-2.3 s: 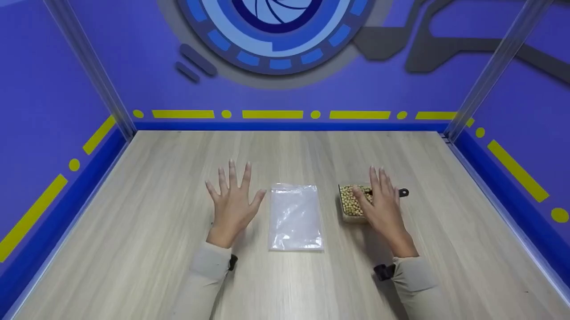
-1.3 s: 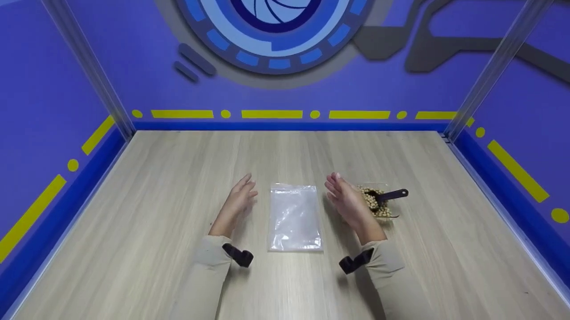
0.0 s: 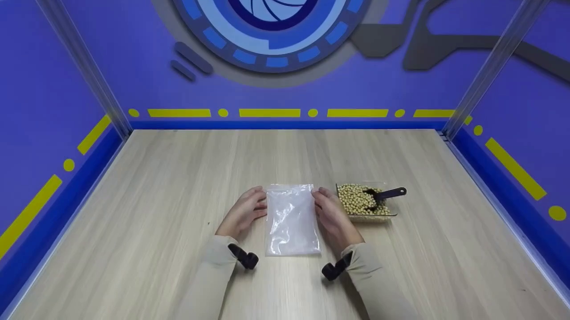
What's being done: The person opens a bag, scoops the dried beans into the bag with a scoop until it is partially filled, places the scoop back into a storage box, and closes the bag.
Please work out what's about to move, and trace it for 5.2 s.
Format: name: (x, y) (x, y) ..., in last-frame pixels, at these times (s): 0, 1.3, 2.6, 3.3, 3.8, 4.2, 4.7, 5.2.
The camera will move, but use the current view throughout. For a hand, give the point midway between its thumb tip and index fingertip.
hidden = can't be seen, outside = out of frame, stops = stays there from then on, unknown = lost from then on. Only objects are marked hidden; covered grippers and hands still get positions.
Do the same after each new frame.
clear plastic zip bag: (292, 220) (287, 220) (282, 223) (282, 225) (280, 226) (280, 226) (279, 223) (270, 209)
left hand: (267, 194) (277, 192) (286, 193) (285, 184) (298, 201) stops
right hand: (319, 194) (312, 194) (311, 198) (308, 204) (308, 203) (306, 204) (307, 201) (303, 204)

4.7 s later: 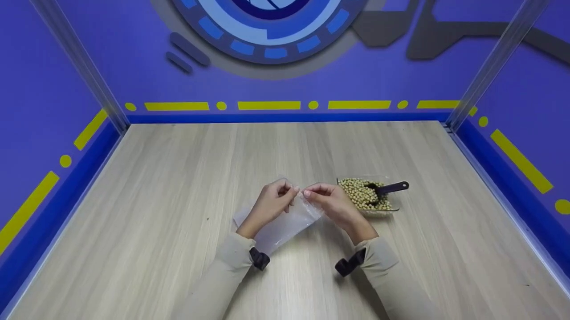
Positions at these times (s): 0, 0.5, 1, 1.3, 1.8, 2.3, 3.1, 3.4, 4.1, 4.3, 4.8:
clear plastic zip bag: (279, 220) (270, 205) (267, 204) (267, 205) (266, 205) (269, 207) (273, 209) (275, 213) (278, 220) stops
left hand: (300, 197) (298, 197) (297, 197) (296, 197) (295, 199) (296, 202) (296, 202) (297, 203) (296, 207) stops

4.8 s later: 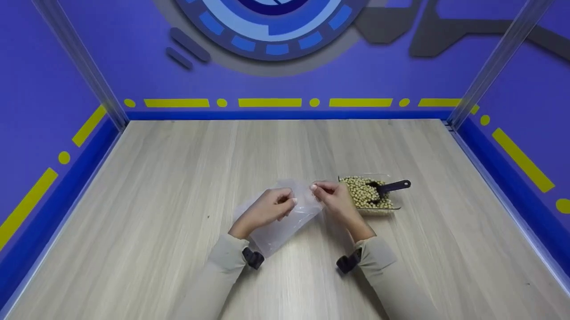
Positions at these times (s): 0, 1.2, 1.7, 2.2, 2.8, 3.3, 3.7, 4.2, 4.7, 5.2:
clear plastic zip bag: (279, 220) (276, 207) (282, 207) (284, 211) (284, 214) (284, 220) (283, 222) (283, 222) (280, 222) (278, 222)
left hand: (296, 209) (285, 214) (287, 208) (291, 194) (292, 193) (299, 197) (301, 201) (299, 199) (295, 198) (293, 201)
right hand: (315, 191) (320, 187) (320, 189) (318, 193) (314, 195) (312, 195) (312, 194) (314, 192) (324, 184) (357, 176)

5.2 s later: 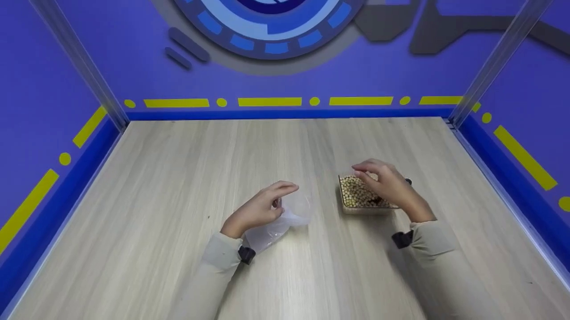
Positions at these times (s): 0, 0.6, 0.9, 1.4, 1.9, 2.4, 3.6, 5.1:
black plastic scoop: (383, 189) (380, 188) (380, 189) (380, 189) (380, 189) (379, 189) (374, 189) (374, 179)
right hand: (357, 175) (385, 185) (388, 191) (385, 193) (385, 192) (386, 191) (387, 189) (388, 182)

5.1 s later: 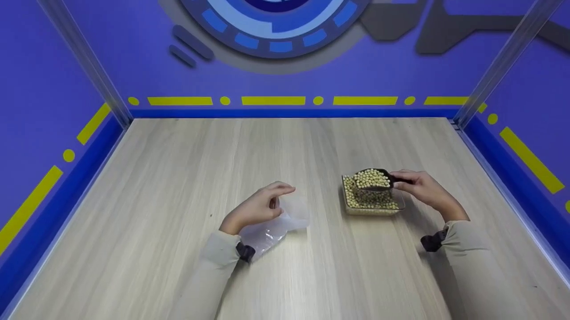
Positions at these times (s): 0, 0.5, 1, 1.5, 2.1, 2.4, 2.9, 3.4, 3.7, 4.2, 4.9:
black plastic scoop: (378, 180) (362, 181) (340, 185) (325, 190) (321, 193) stops
right hand: (391, 183) (377, 183) (356, 186) (341, 189) (336, 192) (336, 191) stops

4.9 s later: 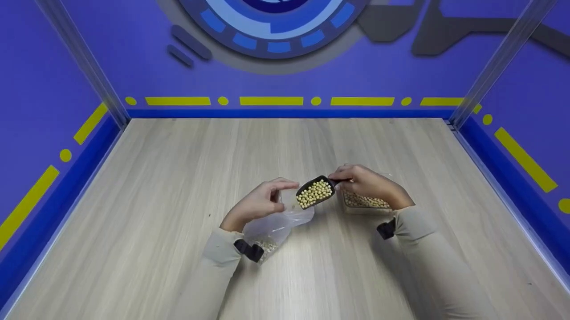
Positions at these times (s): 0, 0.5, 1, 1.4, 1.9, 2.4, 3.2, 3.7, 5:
black plastic scoop: (319, 190) (319, 190) (320, 191) (320, 191) (320, 191) (321, 192) (323, 190) (334, 185) (383, 178)
right hand: (335, 187) (335, 187) (336, 186) (335, 186) (335, 187) (335, 188) (339, 187) (350, 183) (399, 178)

